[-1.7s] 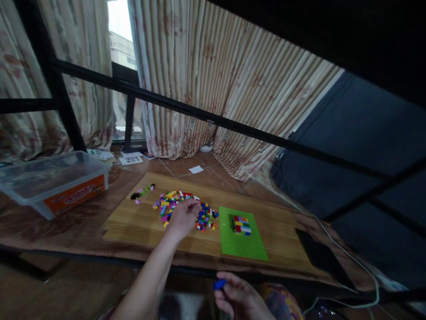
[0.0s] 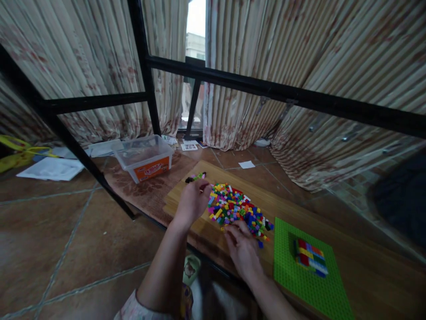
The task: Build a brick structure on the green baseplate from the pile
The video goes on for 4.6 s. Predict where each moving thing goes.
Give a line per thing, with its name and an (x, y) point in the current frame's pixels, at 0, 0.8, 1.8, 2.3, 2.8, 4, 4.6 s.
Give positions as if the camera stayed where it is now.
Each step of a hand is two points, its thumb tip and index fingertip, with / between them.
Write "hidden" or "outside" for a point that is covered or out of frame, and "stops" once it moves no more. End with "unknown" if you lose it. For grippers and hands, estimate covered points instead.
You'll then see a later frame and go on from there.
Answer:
long yellow brick: hidden (235, 221) (320, 283) (327, 268) (326, 267) (323, 261) (322, 269)
left hand: (210, 187)/(212, 192) (209, 188)/(212, 192) (310, 274)/(308, 279) (301, 252)/(299, 245) (312, 256)/(305, 236) (315, 258)/(310, 240) (310, 243)/(305, 228)
right hand: (228, 234)/(221, 231) (236, 222)/(235, 222) (324, 287)/(315, 282) (332, 274)/(326, 270) (331, 271)/(328, 270) (326, 264)/(324, 264) (343, 261)/(332, 265)

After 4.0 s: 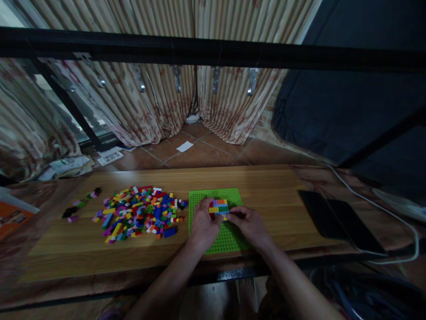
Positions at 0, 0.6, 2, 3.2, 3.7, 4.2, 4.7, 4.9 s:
small pale brick: hidden hidden hidden (171, 210) (182, 212) (225, 210) (218, 220) (217, 220)
left hand: (220, 214)/(215, 199) (207, 206)/(204, 194) (114, 202)/(122, 200) (170, 208)/(175, 221) (181, 210)/(188, 222) (199, 217)/(202, 220) (206, 219)/(209, 218) (207, 220)/(210, 218)
right hand: (226, 214)/(228, 214) (233, 204)/(233, 210) (179, 222)/(175, 221) (175, 213)/(172, 213) (186, 215)/(185, 211) (227, 209)/(227, 210) (219, 219)/(217, 222) (218, 219)/(216, 223)

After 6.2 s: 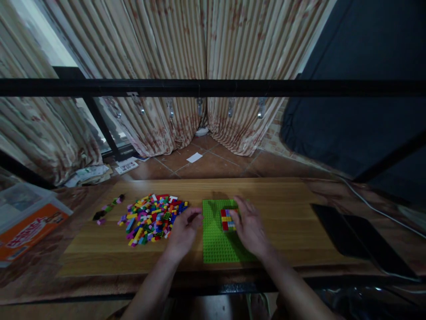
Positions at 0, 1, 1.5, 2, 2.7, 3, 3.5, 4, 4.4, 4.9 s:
left hand: (202, 215)/(204, 214) (143, 209)/(146, 210) (146, 230)/(151, 227) (157, 233)/(162, 227) (190, 234)/(194, 225) (195, 233)/(200, 226) (195, 234)/(201, 234) (187, 222)/(192, 226) (191, 226)/(190, 223) (181, 220)/(187, 218)
right hand: (232, 212)/(232, 198) (220, 225)/(221, 208) (220, 223)/(223, 207) (219, 222)/(224, 207) (190, 228)/(187, 222) (195, 226)/(194, 224) (192, 228)/(195, 227) (191, 224)/(193, 224) (193, 222)/(194, 224) (199, 227)/(194, 226)

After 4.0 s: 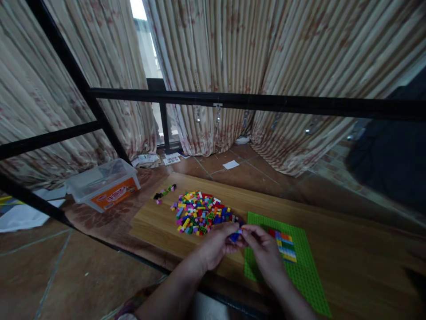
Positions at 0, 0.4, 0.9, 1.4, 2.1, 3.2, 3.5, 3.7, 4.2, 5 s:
square blue brick: (234, 236) (230, 234) (225, 232) (229, 241) hidden (238, 233) (240, 233) (240, 232) (282, 221) (293, 228)
left hand: (241, 228)/(242, 233) (243, 232)/(239, 229) (231, 223)/(234, 223) (242, 230)/(240, 231) (230, 229)/(233, 232) (240, 229)/(239, 235) (243, 228)/(238, 237) (242, 226)/(237, 236) (236, 229)/(236, 233) (254, 233)/(258, 227)
right hand: (242, 230)/(241, 231) (245, 229)/(242, 231) (243, 236)/(236, 232) (239, 235)/(235, 229) (242, 238)/(237, 233) (234, 239)/(236, 225) (234, 239)/(237, 226) (236, 239)/(236, 227) (280, 225)/(281, 217) (295, 232)/(292, 218)

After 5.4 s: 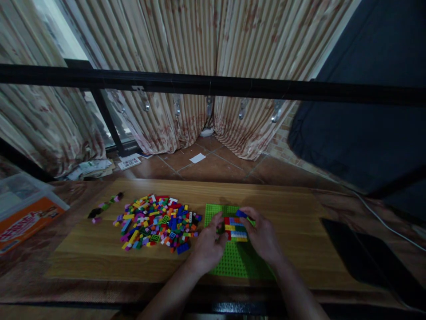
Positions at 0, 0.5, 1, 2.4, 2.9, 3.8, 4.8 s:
square blue brick: (240, 213) (245, 213) (246, 214) (242, 221) (242, 222) stops
left hand: (226, 234)/(226, 216) (230, 238)/(224, 215) (229, 238)/(228, 217) (232, 245)/(235, 222) (234, 246)/(236, 222) (185, 216)/(187, 202) (141, 230)/(149, 223)
right hand: (243, 217)/(239, 211) (247, 216)/(244, 210) (249, 218)/(245, 211) (244, 226)/(240, 219) (245, 226)/(240, 220) (252, 215)/(249, 209) (198, 237)/(195, 235)

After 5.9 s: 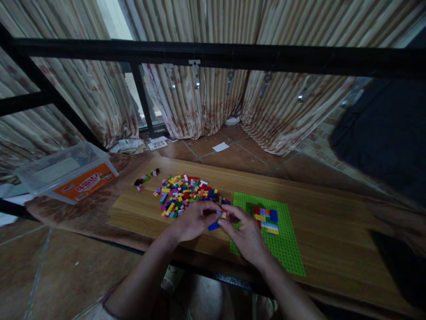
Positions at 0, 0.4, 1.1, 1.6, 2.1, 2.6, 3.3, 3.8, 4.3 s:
small light blue brick: (220, 214) (221, 214) (223, 214) (225, 215) (228, 211) (229, 210) (231, 214) (210, 200) (217, 205)
small yellow brick: (224, 215) hidden hidden hidden (233, 210) (233, 209) (236, 213) (230, 218) (226, 216)
left hand: (220, 216)/(224, 217) (219, 217)/(226, 218) (221, 217)/(227, 219) (223, 217)/(229, 219) (230, 217)/(233, 215) (234, 216)/(233, 211) (234, 222)/(234, 218) (212, 205)/(215, 200) (218, 206)/(223, 201)
right hand: (221, 220)/(220, 208) (223, 220)/(220, 213) (225, 220)/(224, 213) (227, 219)/(224, 212) (235, 214)/(230, 207) (233, 215)/(231, 208) (234, 219)/(232, 214) (231, 221)/(227, 220) (229, 220)/(225, 210)

